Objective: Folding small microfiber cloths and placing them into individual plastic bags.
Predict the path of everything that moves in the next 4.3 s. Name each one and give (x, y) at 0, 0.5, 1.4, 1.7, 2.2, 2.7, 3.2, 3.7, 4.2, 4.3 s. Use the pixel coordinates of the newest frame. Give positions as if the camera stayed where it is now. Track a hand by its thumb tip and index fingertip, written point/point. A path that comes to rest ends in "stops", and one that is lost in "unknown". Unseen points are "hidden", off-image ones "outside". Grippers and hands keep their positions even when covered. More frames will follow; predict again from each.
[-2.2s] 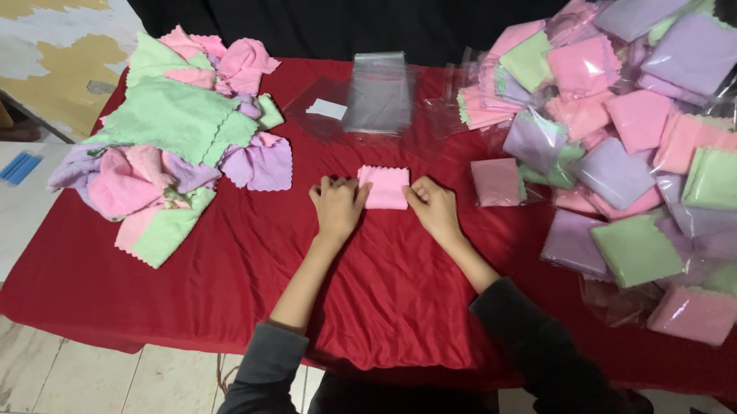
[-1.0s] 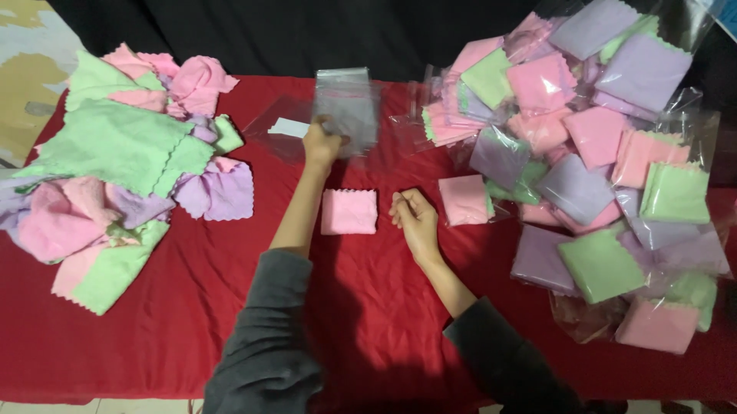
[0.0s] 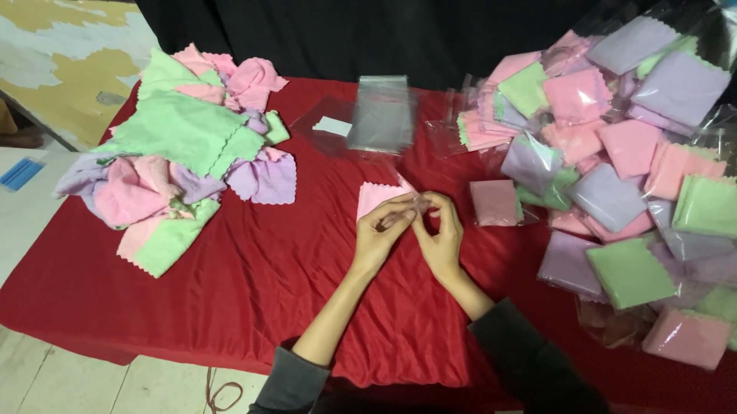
folded pink microfiber cloth: (378, 200) (378, 200) (378, 200) (385, 207) (429, 207) (408, 226) (424, 214) (422, 211) stops
clear plastic bag: (397, 190) (389, 212) (358, 198) (336, 191) (335, 182) (347, 188) (371, 182) (373, 183) stops
left hand: (417, 216)/(417, 207) (381, 197)/(383, 179) (353, 183)/(363, 172) (321, 179)/(328, 166) (310, 178)/(318, 165) (343, 179)/(355, 166) (382, 219)/(365, 162) (387, 217)/(361, 162) (412, 215)/(403, 175) (412, 213)/(400, 173)
right hand: (416, 211)/(425, 197) (414, 210)/(410, 202) (396, 237)/(386, 215) (395, 201)/(407, 174) (427, 202)/(441, 179) (403, 218)/(405, 214) (420, 204)/(427, 197) (413, 215)/(428, 193) (421, 205)/(432, 193) (419, 206)/(429, 193)

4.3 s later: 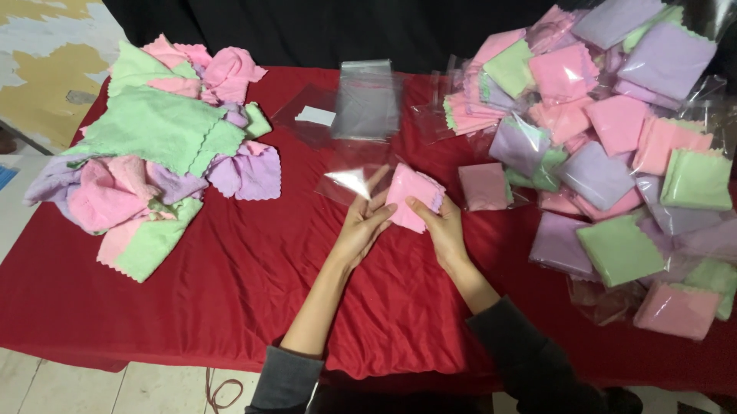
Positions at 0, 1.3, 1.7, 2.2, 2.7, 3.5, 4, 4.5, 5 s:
folded pink microfiber cloth: (413, 198) (399, 199) (396, 195) (397, 189) (387, 192) (372, 197) (402, 223) (459, 162) (568, 131)
clear plastic bag: (363, 177) (375, 184) (379, 183) (396, 189) (392, 200) (377, 212) (404, 208) (465, 150) (572, 124)
left hand: (399, 205)/(385, 164) (402, 206)/(391, 176) (408, 210)/(397, 183) (419, 219)/(410, 196) (378, 188)/(387, 187) (359, 188)/(367, 180) (394, 213)/(392, 190) (361, 185)/(366, 176) (363, 205)/(341, 178)
right hand: (406, 197)/(416, 183) (402, 199)/(402, 195) (410, 205)/(412, 193) (412, 206)/(412, 196) (407, 204)/(405, 195) (402, 214)/(396, 204) (425, 195)/(428, 178) (513, 150)/(516, 154) (582, 135)/(616, 126)

